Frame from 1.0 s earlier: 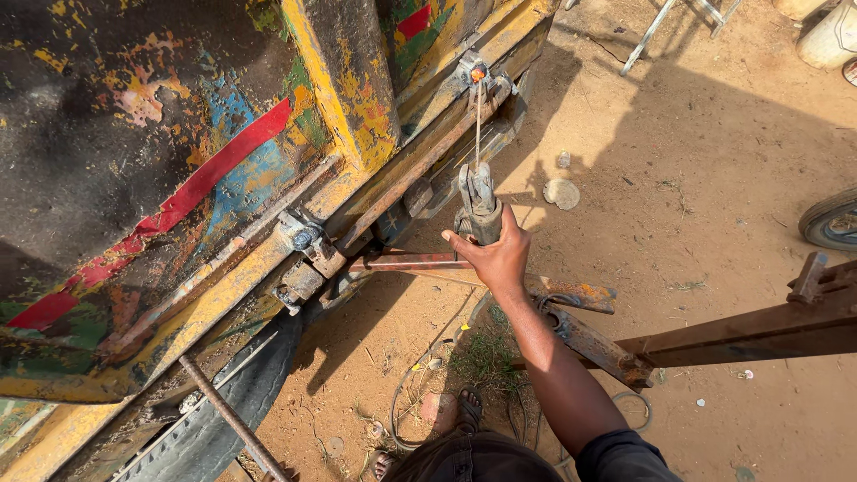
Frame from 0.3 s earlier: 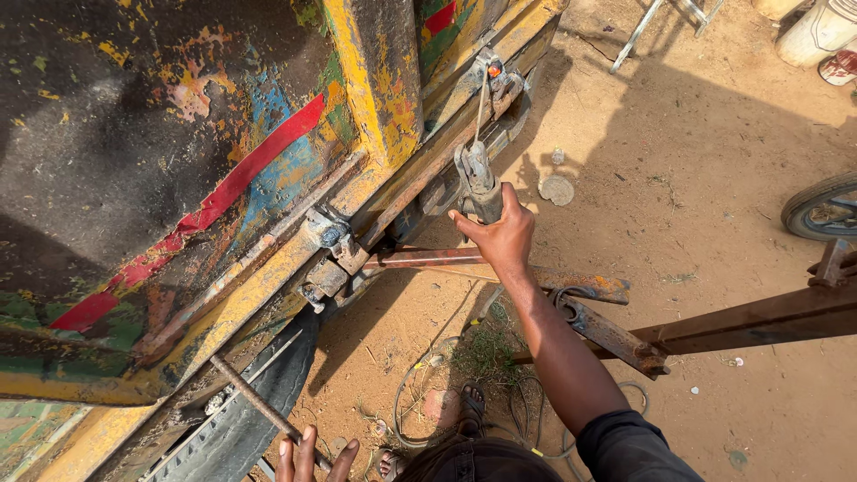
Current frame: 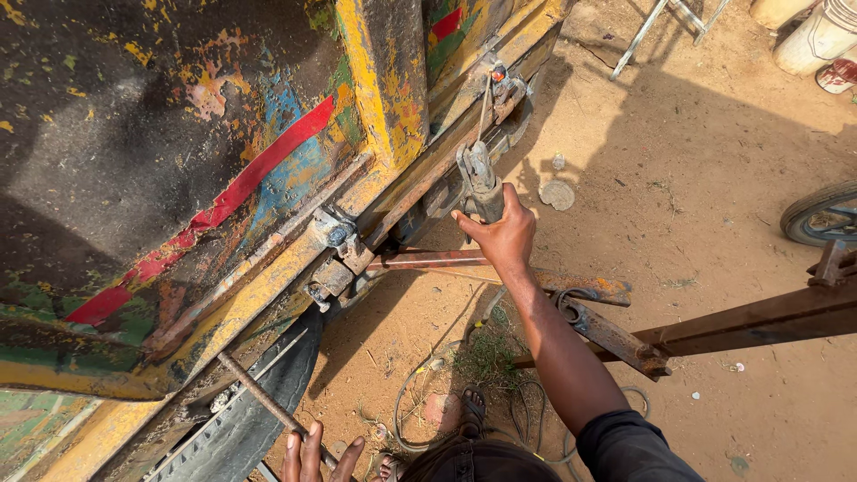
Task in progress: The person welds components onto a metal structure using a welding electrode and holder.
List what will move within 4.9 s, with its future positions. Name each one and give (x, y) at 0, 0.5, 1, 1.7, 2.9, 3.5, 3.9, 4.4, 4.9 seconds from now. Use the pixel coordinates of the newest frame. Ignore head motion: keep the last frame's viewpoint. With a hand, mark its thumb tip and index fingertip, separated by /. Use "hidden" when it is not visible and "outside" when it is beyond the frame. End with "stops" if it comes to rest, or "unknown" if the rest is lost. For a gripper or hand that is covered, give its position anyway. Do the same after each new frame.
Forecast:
welding electrode holder with rod: (481, 182) (481, 182) (481, 181) (481, 180) (510, 205) (510, 184) (503, 178) stops
left hand: (363, 467)/(355, 443) (378, 479)/(359, 445) (378, 477)/(359, 444) (376, 475)/(361, 445) (376, 479)/(361, 450) (346, 451)/(342, 436) (352, 449)/(345, 433) (354, 459)/(355, 448) (357, 469)/(353, 450)
right hand: (458, 211)/(489, 193) (458, 212)/(488, 194) (458, 211)/(487, 194) (458, 211)/(494, 186) (475, 235)/(497, 212) (470, 211)/(498, 192) stops

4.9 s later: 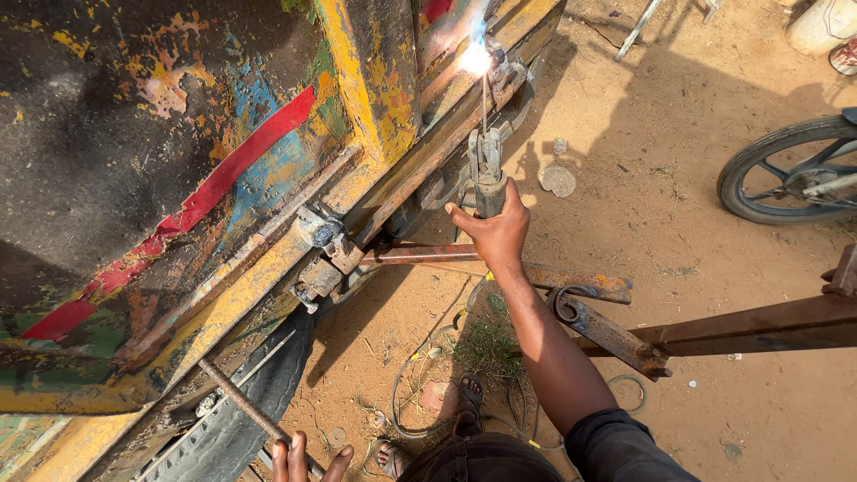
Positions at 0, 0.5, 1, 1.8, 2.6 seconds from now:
welding electrode holder with rod: (487, 171) (488, 170) (488, 170) (488, 168) (502, 192)
right hand: (451, 203)/(480, 184) (452, 203)/(479, 183) (452, 202)/(479, 181) (451, 201)/(479, 180) (455, 221)/(486, 197)

